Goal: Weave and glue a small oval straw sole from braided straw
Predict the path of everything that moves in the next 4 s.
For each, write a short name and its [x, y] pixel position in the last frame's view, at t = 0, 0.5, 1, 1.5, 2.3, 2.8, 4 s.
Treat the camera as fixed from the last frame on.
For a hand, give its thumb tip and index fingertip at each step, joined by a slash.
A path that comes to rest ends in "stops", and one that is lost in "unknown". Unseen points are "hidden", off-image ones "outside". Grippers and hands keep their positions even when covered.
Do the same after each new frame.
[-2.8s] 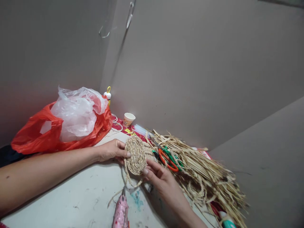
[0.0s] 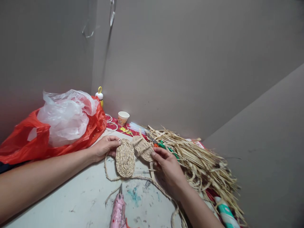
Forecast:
oval braided straw sole: [125, 158] [125, 158] [125, 158] [125, 157] [141, 166] [147, 179] [141, 180]
small woven straw basket: [143, 148] [151, 138] [154, 138] [156, 138] hidden hidden hidden
left hand: [124, 143]/[120, 144] [123, 143]/[121, 143] [123, 143]/[121, 143] [123, 143]/[120, 143] [135, 146]/[133, 148] [139, 153]/[140, 141] [138, 177]/[156, 168]
right hand: [151, 152]/[152, 151] [159, 149]/[161, 147] [160, 148]/[162, 147] [160, 149]/[161, 148] [143, 169]/[141, 176] [148, 171]/[140, 164] [160, 161]/[149, 165]

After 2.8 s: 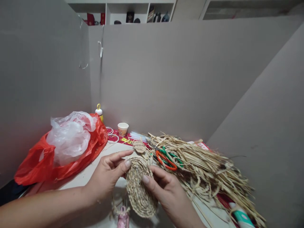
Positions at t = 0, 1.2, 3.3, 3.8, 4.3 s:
oval braided straw sole: [141, 187] [135, 187] [103, 128] [115, 153] [118, 156]
pink hot glue gun: [123, 220] [123, 220] hidden hidden [220, 181]
left hand: [133, 162]/[135, 152] [133, 185]/[147, 175] [111, 135]/[109, 136] [123, 156]/[123, 155] [127, 159]/[126, 159]
right hand: [141, 178]/[135, 173] [150, 168]/[143, 173] unknown

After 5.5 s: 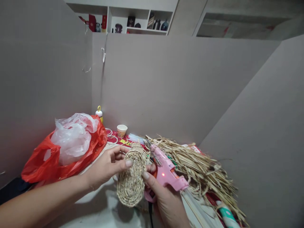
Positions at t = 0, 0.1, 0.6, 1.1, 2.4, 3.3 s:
oval braided straw sole: [132, 178] [129, 179] [126, 181] [127, 184] [114, 167] [125, 210]
pink hot glue gun: [165, 171] [162, 173] [160, 171] [163, 174] [187, 169] [146, 180]
left hand: [132, 164]/[132, 157] [135, 168]/[133, 161] [137, 172]/[131, 164] [139, 175]/[136, 169] [121, 169]/[122, 170] [123, 220]/[134, 227]
right hand: [144, 170]/[146, 168] [141, 173]/[144, 171] [142, 172]/[144, 170] [143, 175]/[145, 171] [169, 167]/[166, 171] [139, 186]/[127, 182]

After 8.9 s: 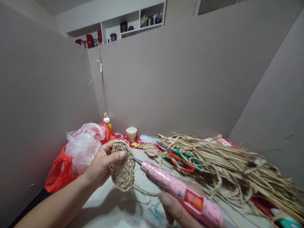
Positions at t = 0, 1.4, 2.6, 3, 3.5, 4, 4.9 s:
oval braided straw sole: [122, 166] [111, 155] [133, 202] [131, 203] [133, 206] [134, 207] [135, 207]
pink hot glue gun: [181, 194] hidden outside stops
left hand: [125, 154]/[124, 151] [114, 142]/[113, 140] [146, 186]/[144, 178] [147, 183]/[148, 178] [149, 187]/[150, 184] [148, 189]/[150, 185] [149, 192]/[150, 188]

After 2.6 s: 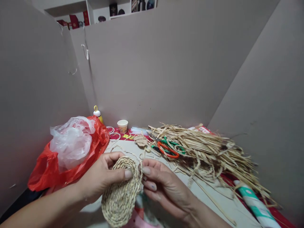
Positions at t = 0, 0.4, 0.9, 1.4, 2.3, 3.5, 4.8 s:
oval braided straw sole: [121, 191] [119, 193] [121, 195] [121, 195] [123, 196] [134, 155] [144, 169]
left hand: [133, 175]/[132, 168] [134, 172]/[136, 167] [136, 175]/[138, 173] [136, 177]/[138, 173] [136, 180]/[137, 176] [125, 152]/[127, 155] [134, 166]/[130, 169]
right hand: [142, 171]/[142, 170] [146, 172]/[147, 173] [145, 172]/[146, 174] [144, 174]/[145, 173] [140, 173]/[141, 174] [137, 164]/[136, 166] [149, 157]/[147, 144]

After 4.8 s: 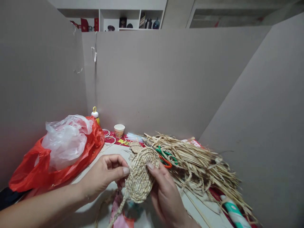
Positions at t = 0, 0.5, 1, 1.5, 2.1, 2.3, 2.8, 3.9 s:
oval braided straw sole: [142, 175] [145, 181] [145, 185] [145, 183] [142, 189] [141, 190] [142, 189] [140, 192]
left hand: [133, 171]/[127, 174] [132, 171]/[130, 172] [133, 177]/[132, 178] [132, 174]/[131, 177] [134, 174]/[127, 175] [135, 175]/[128, 177] [133, 173]/[130, 178] [127, 165]/[127, 166]
right hand: [147, 163]/[146, 151] [142, 169]/[139, 167] [142, 172]/[140, 169] [141, 173]/[138, 171] [136, 178]/[133, 177] [136, 179]/[133, 177] [136, 179]/[134, 177] [133, 184]/[130, 182]

